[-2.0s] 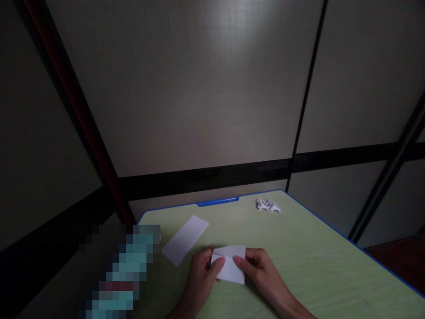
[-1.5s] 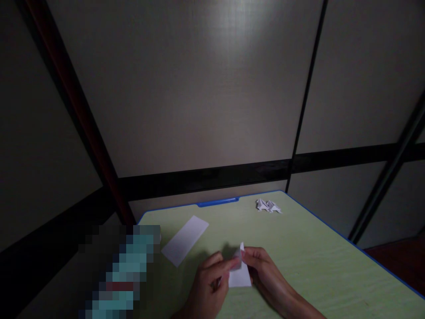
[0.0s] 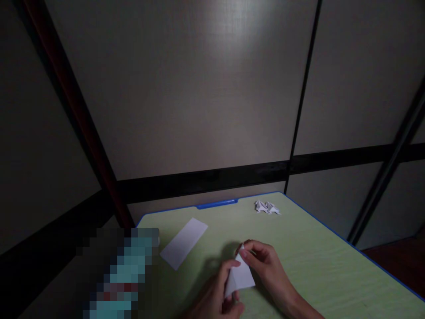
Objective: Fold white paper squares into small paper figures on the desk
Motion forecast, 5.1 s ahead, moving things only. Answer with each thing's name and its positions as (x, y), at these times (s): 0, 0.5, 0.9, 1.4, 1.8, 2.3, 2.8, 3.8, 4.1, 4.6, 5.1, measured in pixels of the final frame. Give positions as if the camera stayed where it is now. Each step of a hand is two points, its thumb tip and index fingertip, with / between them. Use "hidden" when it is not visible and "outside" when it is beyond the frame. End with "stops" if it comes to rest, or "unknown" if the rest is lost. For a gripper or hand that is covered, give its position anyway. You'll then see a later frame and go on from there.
creased white folding paper: (240, 275) (235, 277) (235, 277) (236, 279) (237, 282) (237, 282) (237, 279) (235, 278) (240, 268) (239, 263) (238, 270)
left hand: (235, 306)/(238, 265) (240, 282)/(244, 284) (240, 281)/(241, 286) (241, 285)/(243, 287) (243, 288)/(242, 292) (242, 289)/(243, 292) (242, 285)/(242, 291) (241, 284)/(242, 292) (238, 274)/(239, 291) (228, 259)/(240, 287) (234, 267)/(235, 291)
right hand: (239, 252)/(241, 260) (234, 259)/(236, 262) (236, 257)/(233, 255) (236, 257)/(236, 255) (236, 259)/(237, 261) (237, 259)/(238, 262) (237, 251)/(241, 262) (229, 266)/(236, 277) (236, 251)/(242, 262) (240, 249)/(237, 253) (235, 253)/(236, 261)

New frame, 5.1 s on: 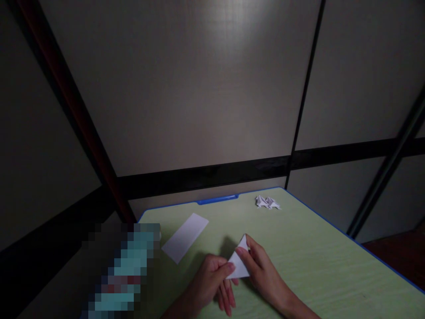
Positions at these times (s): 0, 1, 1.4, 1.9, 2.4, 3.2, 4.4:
creased white folding paper: (239, 263) (238, 281) (239, 279) (235, 297) (243, 270) (246, 275) (242, 279)
left hand: (236, 260)/(237, 284) (238, 266)/(238, 289) (239, 265)/(238, 288) (235, 264)/(227, 281) (233, 263)/(233, 284) (238, 271)/(244, 267) (236, 266)/(233, 275)
right hand: (237, 247)/(237, 255) (234, 255)/(240, 270) (244, 241)/(243, 263) (231, 258)/(240, 276) (245, 238)/(252, 254) (240, 237)/(247, 253) (244, 261)/(238, 257)

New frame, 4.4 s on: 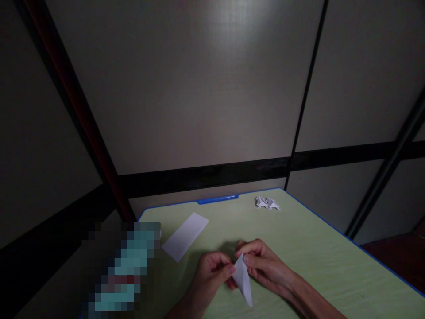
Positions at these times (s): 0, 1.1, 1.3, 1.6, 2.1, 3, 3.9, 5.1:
creased white folding paper: (242, 277) (239, 277) (235, 272) (236, 266) (231, 261) (229, 256) (230, 247) (237, 265)
left hand: (236, 265)/(233, 274) (237, 265)/(233, 271) (232, 261)/(231, 269) (233, 262)/(236, 268) (230, 257)/(231, 268) (229, 252)/(233, 267) (224, 251)/(222, 267) (231, 267)/(227, 283)
right hand: (245, 259)/(239, 256) (239, 263)/(236, 258) (234, 261)/(235, 260) (234, 253)/(241, 262) (234, 250)/(240, 261) (237, 245)/(241, 258) (237, 245)/(242, 259) (234, 250)/(242, 268)

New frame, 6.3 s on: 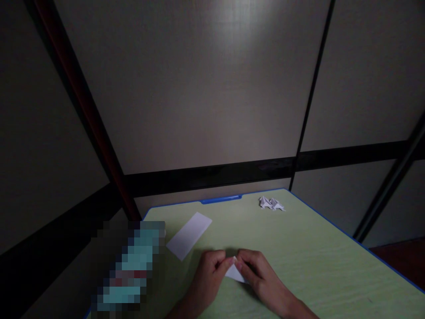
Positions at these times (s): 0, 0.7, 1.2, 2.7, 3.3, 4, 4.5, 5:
creased white folding paper: (234, 272) (234, 251) (232, 268) (234, 262) (236, 265) (239, 264) (235, 260) (234, 264)
left hand: (231, 258)/(221, 271) (224, 250)/(219, 264) (230, 254)/(223, 269) (229, 250)/(227, 268) (239, 264)/(238, 275) (236, 259)/(241, 278) (235, 260)/(243, 271) (238, 261)/(237, 266)
right hand: (235, 259)/(242, 278) (239, 246)/(246, 262) (236, 260)/(242, 276) (237, 257)/(234, 257) (237, 255)/(245, 264) (240, 248)/(238, 262) (235, 260)/(232, 263) (232, 286)/(227, 246)

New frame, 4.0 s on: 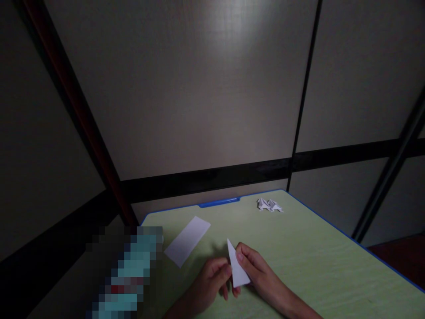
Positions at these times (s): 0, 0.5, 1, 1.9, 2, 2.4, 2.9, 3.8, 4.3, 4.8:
creased white folding paper: (237, 269) (233, 264) (233, 269) (232, 264) (232, 264) (231, 262) (234, 257) (230, 262) (226, 273) (231, 273)
left hand: (234, 264)/(240, 283) (234, 265)/(242, 276) (236, 265)/(236, 271) (230, 255)/(231, 270) (229, 255)/(231, 269) (230, 264)/(233, 269) (233, 268)/(236, 264) (233, 264)/(230, 266) (236, 275)/(239, 277) (234, 284)/(240, 281)
right hand: (238, 252)/(236, 267) (233, 264)/(230, 268) (231, 291)/(225, 250) (229, 274)/(226, 275) (230, 272)/(227, 278) (230, 267)/(227, 280) (243, 243)/(238, 263) (238, 249)/(243, 253) (228, 296)/(242, 284) (228, 297)/(244, 283)

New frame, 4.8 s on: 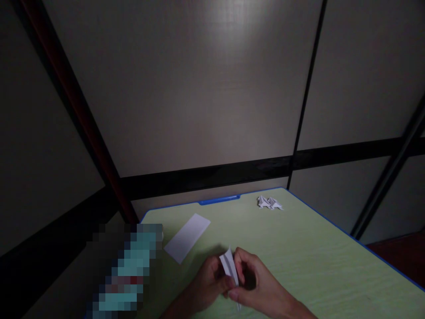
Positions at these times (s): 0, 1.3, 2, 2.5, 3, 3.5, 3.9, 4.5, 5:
creased white folding paper: (230, 270) (225, 245) (238, 276) (234, 271) (233, 283) (235, 287) (238, 288) (235, 288) (232, 286)
left hand: (234, 281)/(240, 278) (202, 237)/(202, 247) (217, 242)/(222, 244) (222, 245)/(230, 251) (231, 259)/(228, 256) (232, 259)/(230, 268) (224, 254)/(228, 257) (234, 265)/(233, 254) (227, 259)/(231, 253)

